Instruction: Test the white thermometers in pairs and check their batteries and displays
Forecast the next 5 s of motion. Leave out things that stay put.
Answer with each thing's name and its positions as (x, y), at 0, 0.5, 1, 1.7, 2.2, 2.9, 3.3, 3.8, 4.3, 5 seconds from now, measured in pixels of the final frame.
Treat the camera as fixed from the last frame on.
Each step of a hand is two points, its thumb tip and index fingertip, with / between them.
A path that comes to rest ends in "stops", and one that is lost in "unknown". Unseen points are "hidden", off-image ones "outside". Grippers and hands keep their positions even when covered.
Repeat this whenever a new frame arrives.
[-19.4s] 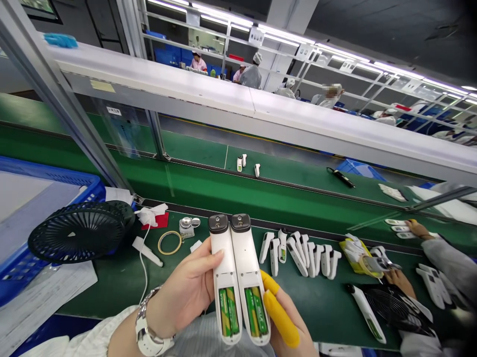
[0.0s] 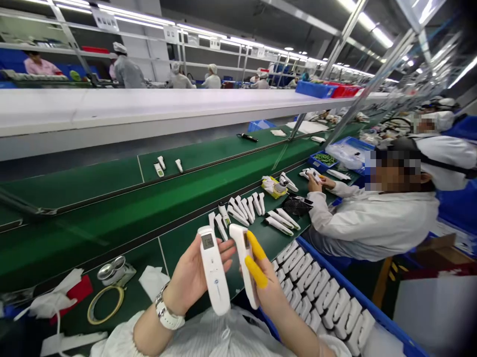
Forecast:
white infrared thermometer: (213, 271) (218, 282) (217, 285) (214, 279) (216, 272) (214, 267) (216, 267) (214, 272) (209, 274) (209, 270)
white infrared thermometer: (245, 266) (249, 275) (247, 280) (241, 274) (237, 263) (235, 265) (233, 261) (227, 267) (222, 272) (230, 263)
left hand: (205, 236)/(222, 241) (206, 236)/(235, 236) (206, 238)/(235, 239) (204, 237)/(232, 237) (203, 234)/(228, 233) (211, 243)/(218, 229) (217, 249)/(214, 231) (215, 251)/(217, 236) (213, 256)/(215, 239) (213, 253)/(213, 235)
right hand: (244, 261)/(242, 244) (243, 288)/(258, 239) (247, 292)/(248, 259) (251, 277)/(250, 242) (236, 280)/(246, 236) (246, 279)/(243, 248) (242, 282)/(239, 250) (235, 281)/(228, 255) (224, 289)/(219, 250) (228, 276)/(233, 240)

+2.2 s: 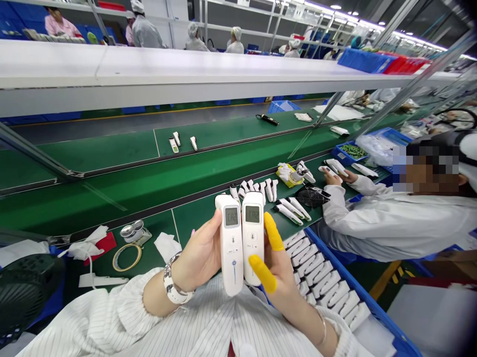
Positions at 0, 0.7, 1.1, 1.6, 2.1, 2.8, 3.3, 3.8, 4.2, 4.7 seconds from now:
white infrared thermometer: (232, 245) (231, 240) (232, 241) (230, 245) (224, 246) (224, 243) (222, 242) (222, 243) (219, 238) (222, 238)
white infrared thermometer: (253, 240) (248, 241) (248, 238) (243, 242) (237, 246) (244, 240) (241, 239) (244, 240) (241, 239) (240, 234)
left hand: (222, 209)/(246, 211) (230, 217)/(237, 206) (235, 224)/(232, 208) (233, 226)/(234, 213) (231, 230)/(232, 216) (229, 227)/(229, 211) (226, 229)/(226, 211) (228, 233)/(228, 214) (219, 220)/(221, 209) (217, 218)/(222, 209)
right hand: (252, 255)/(265, 216) (259, 256)/(259, 228) (256, 257)/(255, 229) (250, 256)/(244, 232) (239, 261)/(235, 226) (241, 250)/(249, 219) (239, 261)/(242, 224) (238, 265)/(240, 232) (241, 254)/(239, 236) (253, 246)/(244, 232)

